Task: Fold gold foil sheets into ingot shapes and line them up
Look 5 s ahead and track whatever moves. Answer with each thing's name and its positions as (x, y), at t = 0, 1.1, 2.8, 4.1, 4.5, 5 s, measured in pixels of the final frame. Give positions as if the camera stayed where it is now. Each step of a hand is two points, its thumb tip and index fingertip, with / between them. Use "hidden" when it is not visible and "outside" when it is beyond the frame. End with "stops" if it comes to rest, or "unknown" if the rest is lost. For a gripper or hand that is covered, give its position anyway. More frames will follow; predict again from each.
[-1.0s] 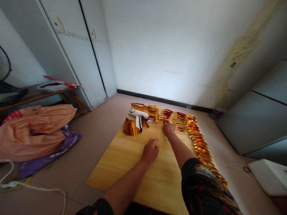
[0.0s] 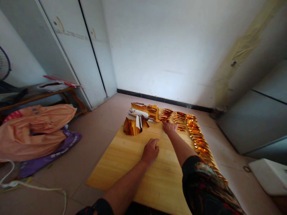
gold foil sheet with white back: (130, 127) (130, 127) (128, 124) (159, 153) (160, 156) (160, 158)
left hand: (156, 148)/(159, 140) (156, 146)/(160, 140) (128, 126)/(135, 129) (160, 153)/(159, 144) (153, 158)/(158, 150) (157, 170)/(158, 160)
right hand: (164, 125)/(163, 124) (164, 125)/(165, 126) (159, 150)/(158, 148) (167, 149)/(168, 135) (170, 152)/(167, 143) (167, 151)/(166, 153)

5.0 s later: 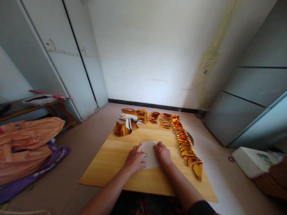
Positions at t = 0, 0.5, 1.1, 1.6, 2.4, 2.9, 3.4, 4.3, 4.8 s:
gold foil sheet with white back: (150, 154) (150, 154) (150, 151) (149, 148) stops
left hand: (146, 165)/(148, 156) (148, 170)/(151, 165) (147, 156)/(149, 157) (142, 148)/(144, 141) (144, 147)/(144, 141) (145, 149)/(146, 149) (145, 153)/(146, 149) (139, 152)/(146, 148) (145, 146)/(144, 148)
right hand: (155, 148)/(155, 150) (156, 148)/(155, 150) (157, 162)/(154, 158) (156, 146)/(155, 143) (155, 147)/(154, 148) (155, 147)/(155, 147) (149, 152)/(153, 148) (159, 150)/(155, 153) (158, 150)/(155, 151)

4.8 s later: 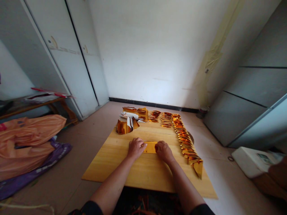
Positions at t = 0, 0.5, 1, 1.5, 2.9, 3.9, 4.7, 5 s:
left hand: (146, 144)/(145, 147) (145, 153)/(145, 147) (145, 144)/(144, 147) (145, 142)/(142, 144) (147, 144)/(144, 144) (150, 145)/(147, 144) (148, 145)/(147, 143) (147, 145)/(147, 143)
right hand: (159, 148)/(155, 149) (159, 153)/(156, 152) (156, 147)/(153, 145) (157, 143)/(155, 140) (154, 144)/(153, 145) (156, 144)/(156, 145) (159, 146)/(156, 144) (160, 145)/(156, 144)

